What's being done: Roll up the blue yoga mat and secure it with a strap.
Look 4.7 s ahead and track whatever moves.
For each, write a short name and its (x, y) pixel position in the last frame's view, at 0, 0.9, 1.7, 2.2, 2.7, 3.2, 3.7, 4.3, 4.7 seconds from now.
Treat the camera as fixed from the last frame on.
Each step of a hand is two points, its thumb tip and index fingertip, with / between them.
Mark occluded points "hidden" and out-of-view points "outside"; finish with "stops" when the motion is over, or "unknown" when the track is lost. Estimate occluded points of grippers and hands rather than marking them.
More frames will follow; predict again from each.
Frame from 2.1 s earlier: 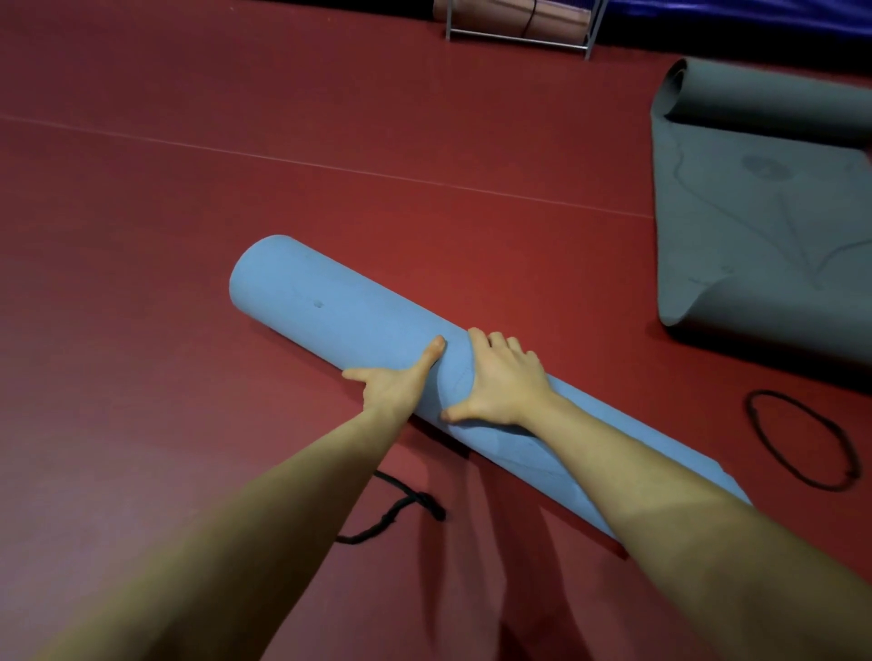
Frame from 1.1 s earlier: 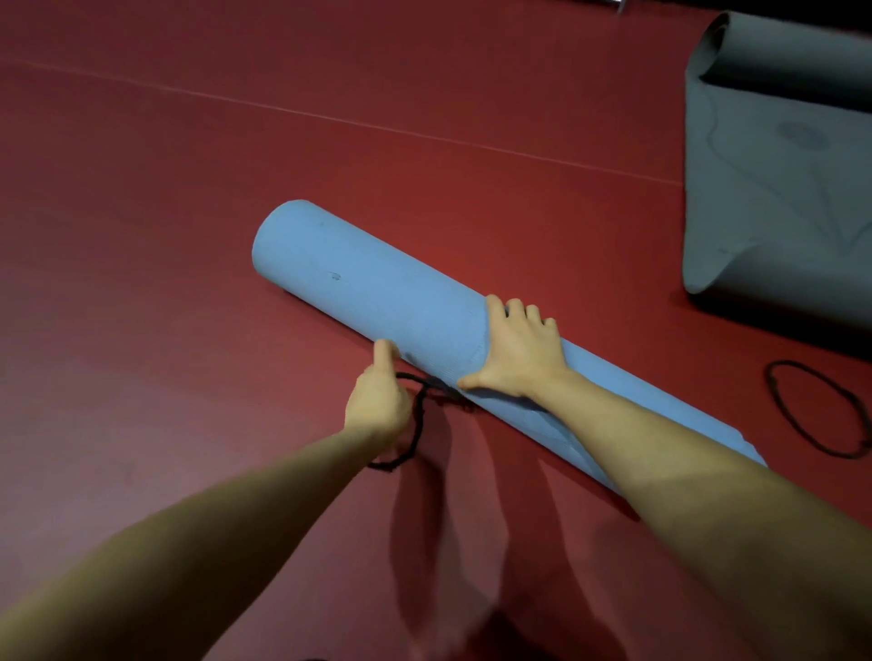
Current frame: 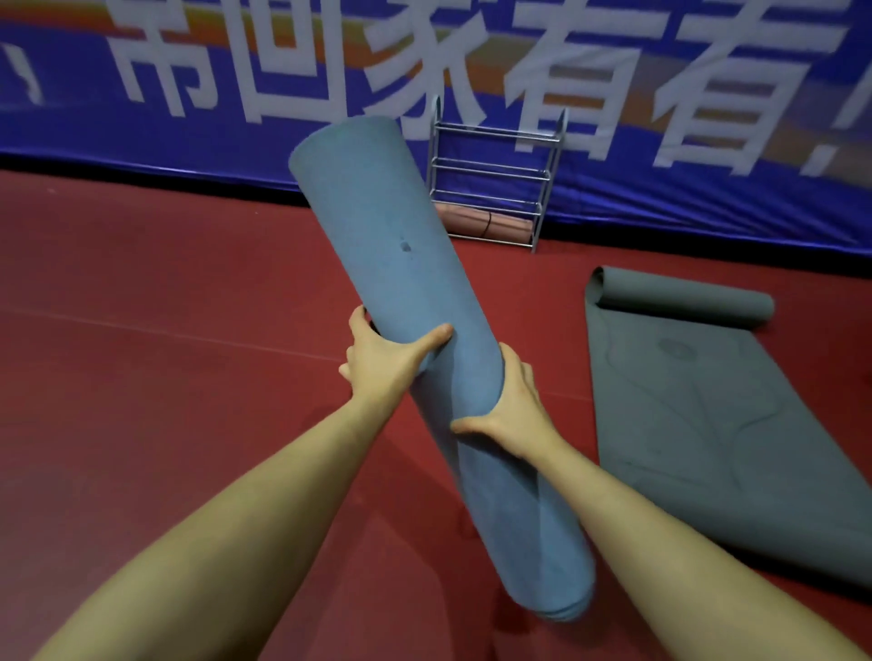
blue yoga mat: (450, 361) (471, 378) (492, 404) (493, 399) (484, 407) (497, 395) (506, 368) (502, 366) (498, 370)
black loop strap: hidden hidden hidden hidden (335, 229) (355, 210) (373, 191) (545, 128) (543, 133)
left hand: (446, 323)/(373, 302) (413, 267)/(412, 303) (460, 132)/(464, 128) (458, 129)/(461, 149) (442, 140)/(435, 141) (467, 125)/(479, 116) (481, 108)/(499, 134) (493, 131)/(514, 114) (517, 132)/(529, 132)
right hand: (448, 428)/(491, 349) (570, 236)/(535, 258) (574, 182)/(541, 178) (569, 182)/(566, 190) (586, 175)/(549, 167) (588, 157)/(567, 141) (578, 183)/(571, 167) (577, 154)/(568, 146) (548, 150)/(573, 71)

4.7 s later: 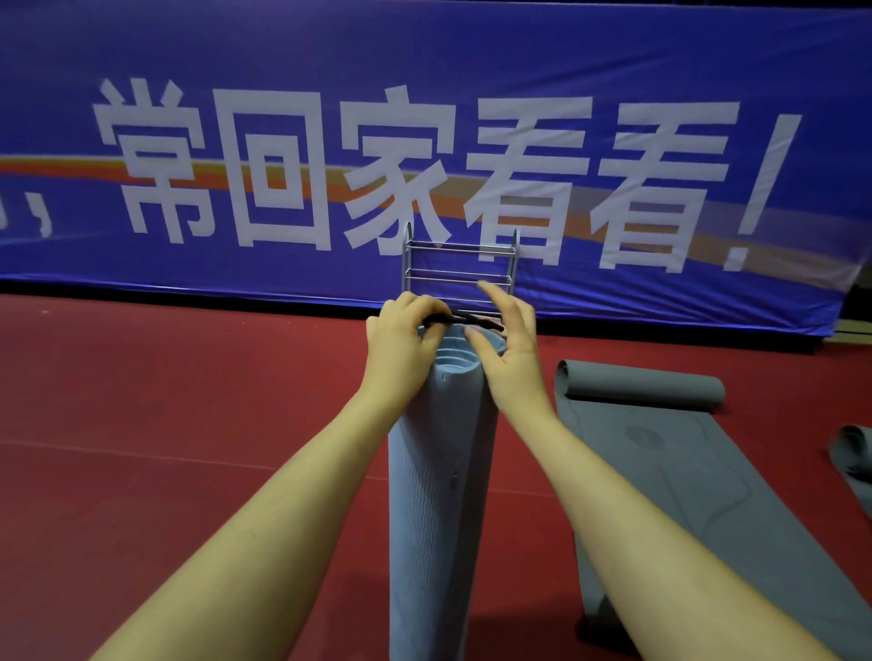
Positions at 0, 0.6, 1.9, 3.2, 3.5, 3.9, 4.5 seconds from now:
blue yoga mat: (439, 511) (431, 515) (436, 513) (439, 535) (443, 550) (442, 550) (437, 523)
black loop strap: (461, 320) (438, 321) (441, 340) (446, 386) (454, 393) (457, 429) (440, 482)
left hand: (441, 321)/(451, 319) (411, 308)/(383, 343) (382, 328)/(383, 311) (384, 320)/(393, 349) (387, 311)/(394, 350) (419, 363)/(385, 361) (374, 446)/(376, 454)
right hand: (466, 332)/(474, 285) (485, 338)/(474, 321) (490, 343)/(504, 324) (513, 371)/(507, 354) (505, 373)/(518, 371) (502, 373)/(513, 373) (495, 459)/(491, 477)

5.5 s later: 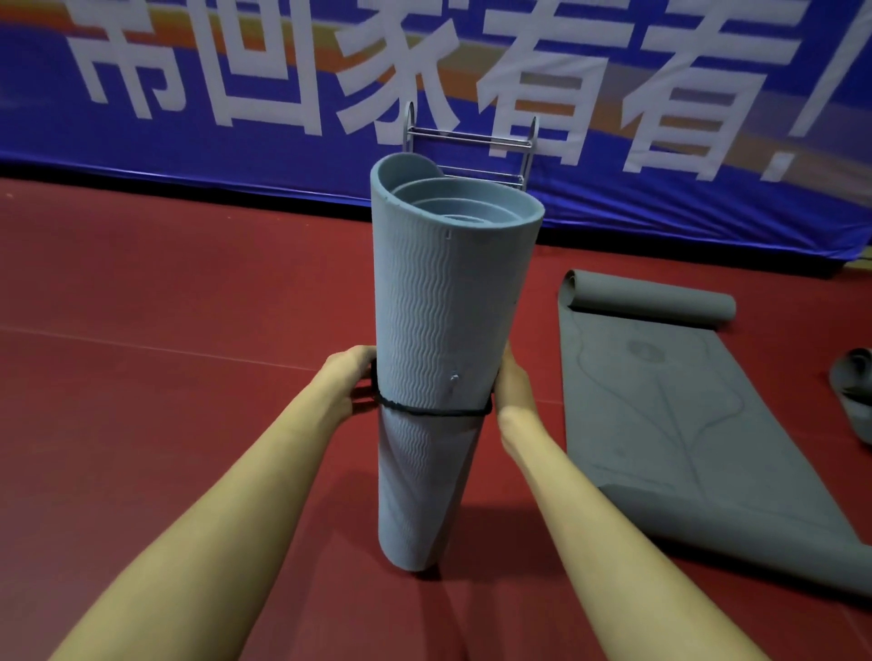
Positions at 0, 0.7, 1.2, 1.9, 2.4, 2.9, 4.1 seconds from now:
blue yoga mat: (436, 395) (426, 437) (482, 434) (481, 413) (431, 403) (458, 396) (489, 398)
black loop strap: (432, 410) (424, 435) (480, 432) (481, 413) (431, 403) (458, 396) (490, 391)
left hand: (385, 360)/(388, 365) (393, 162)/(395, 146) (438, 200)/(455, 181) (436, 217)/(450, 204) (394, 202)/(403, 189) (422, 200)/(435, 196) (464, 263)/(472, 230)
right hand: (499, 339)/(472, 348) (496, 187)/(485, 181) (550, 226)/(527, 215) (528, 232)/(507, 219) (481, 211)/(467, 205) (509, 206)/(494, 199) (501, 235)/(517, 252)

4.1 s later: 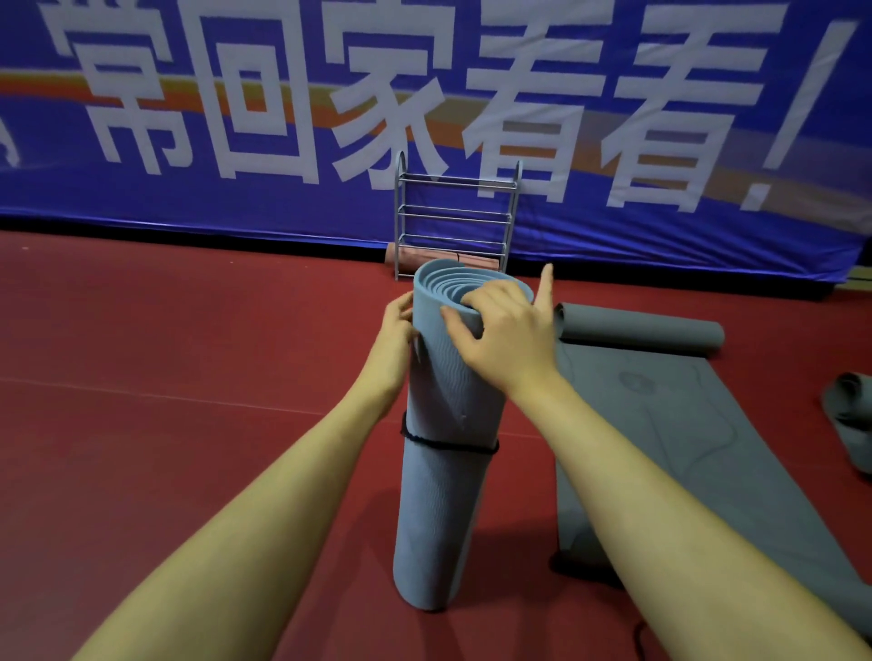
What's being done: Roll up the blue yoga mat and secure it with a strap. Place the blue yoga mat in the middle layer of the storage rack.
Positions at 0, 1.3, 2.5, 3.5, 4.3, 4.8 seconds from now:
blue yoga mat: (447, 452) (406, 511) (415, 593) (406, 336) outside outside
black loop strap: (448, 446) (439, 536) (467, 660) (460, 387) (369, 24) (366, 15)
left hand: (423, 325)/(431, 294) (487, 525)/(483, 431) (395, 645)/(411, 544) (346, 378)/(381, 288) (274, 25)/outside (307, 17)/outside
right hand: (449, 304)/(469, 316) (531, 440)/(553, 433) (438, 656)/(450, 549) (439, 376)/(440, 293) (350, 18)/outside (353, 9)/outside

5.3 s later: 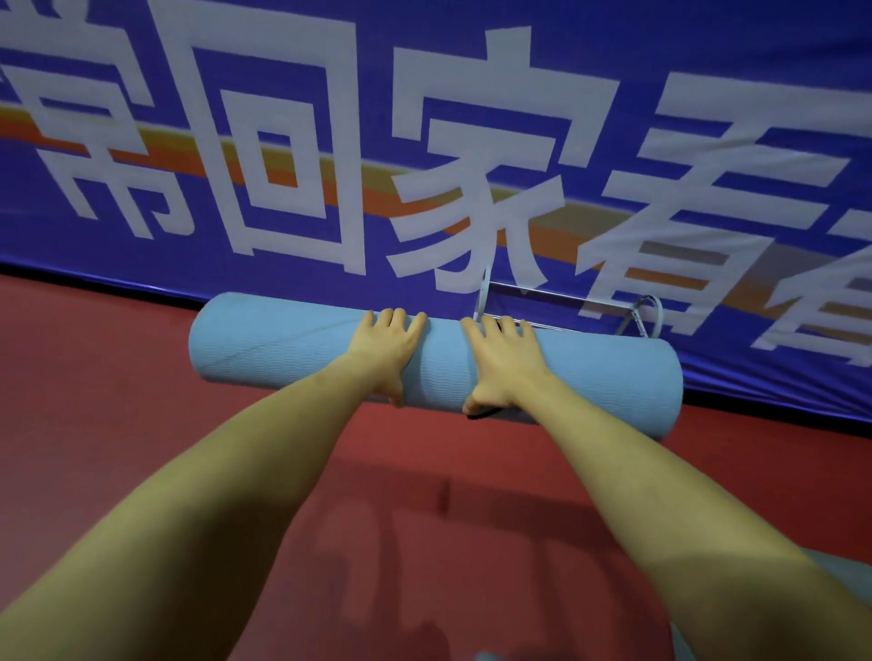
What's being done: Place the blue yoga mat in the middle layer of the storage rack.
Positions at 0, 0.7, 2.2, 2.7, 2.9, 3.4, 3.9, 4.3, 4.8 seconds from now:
blue yoga mat: (436, 364) (419, 236) (401, 320) (391, 340) (397, 339) (427, 338) (443, 343) stops
black loop strap: (484, 413) (444, 261) (409, 306) (415, 329) (422, 328) (457, 330) (470, 338) (467, 340) (462, 341)
left hand: (406, 402)/(420, 311) (397, 258)/(405, 209) (385, 344)/(384, 314) (382, 358)/(389, 330) (388, 356)/(395, 329) (427, 348)/(432, 324) (435, 352)/(439, 326) (405, 352)/(414, 323) (410, 348)/(413, 320)
right hand: (463, 408)/(465, 315) (432, 255)/(432, 209) (402, 330)/(397, 307) (410, 358)/(408, 331) (416, 356)/(414, 330) (452, 350)/(451, 326) (452, 352)/(455, 328) (451, 355)/(453, 331) (415, 351)/(424, 321)

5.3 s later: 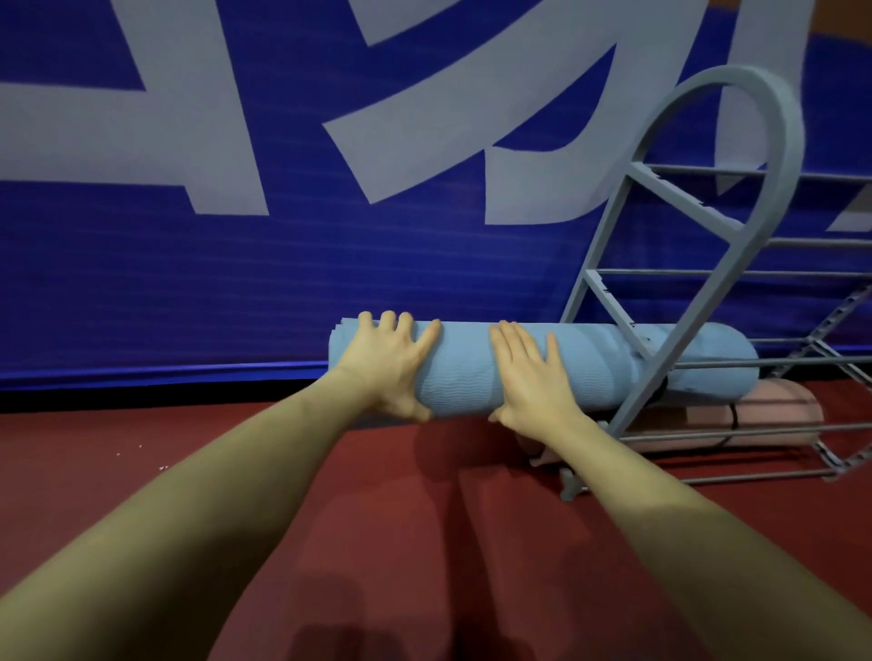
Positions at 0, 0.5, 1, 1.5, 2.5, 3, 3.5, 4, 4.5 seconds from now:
blue yoga mat: (548, 367) (618, 359) (632, 363) (660, 362) (692, 364) (710, 361) stops
black loop strap: (657, 379) (719, 360) (728, 363) (752, 365) (784, 369) (806, 365) (803, 358) stops
left hand: (436, 410)/(436, 312) (546, 383)/(536, 305) (550, 385)/(514, 297) (531, 377)/(527, 308) (518, 348)/(542, 318) (535, 352)/(578, 321) (498, 347)/(510, 323) (519, 195)/(530, 195) outside
right hand: (490, 409)/(493, 321) (589, 389)/(598, 317) (572, 382)/(599, 320) (558, 359)/(601, 324) (546, 364)/(598, 337) (582, 379)/(599, 348) (563, 364)/(569, 346) (632, 229)/(624, 241) outside

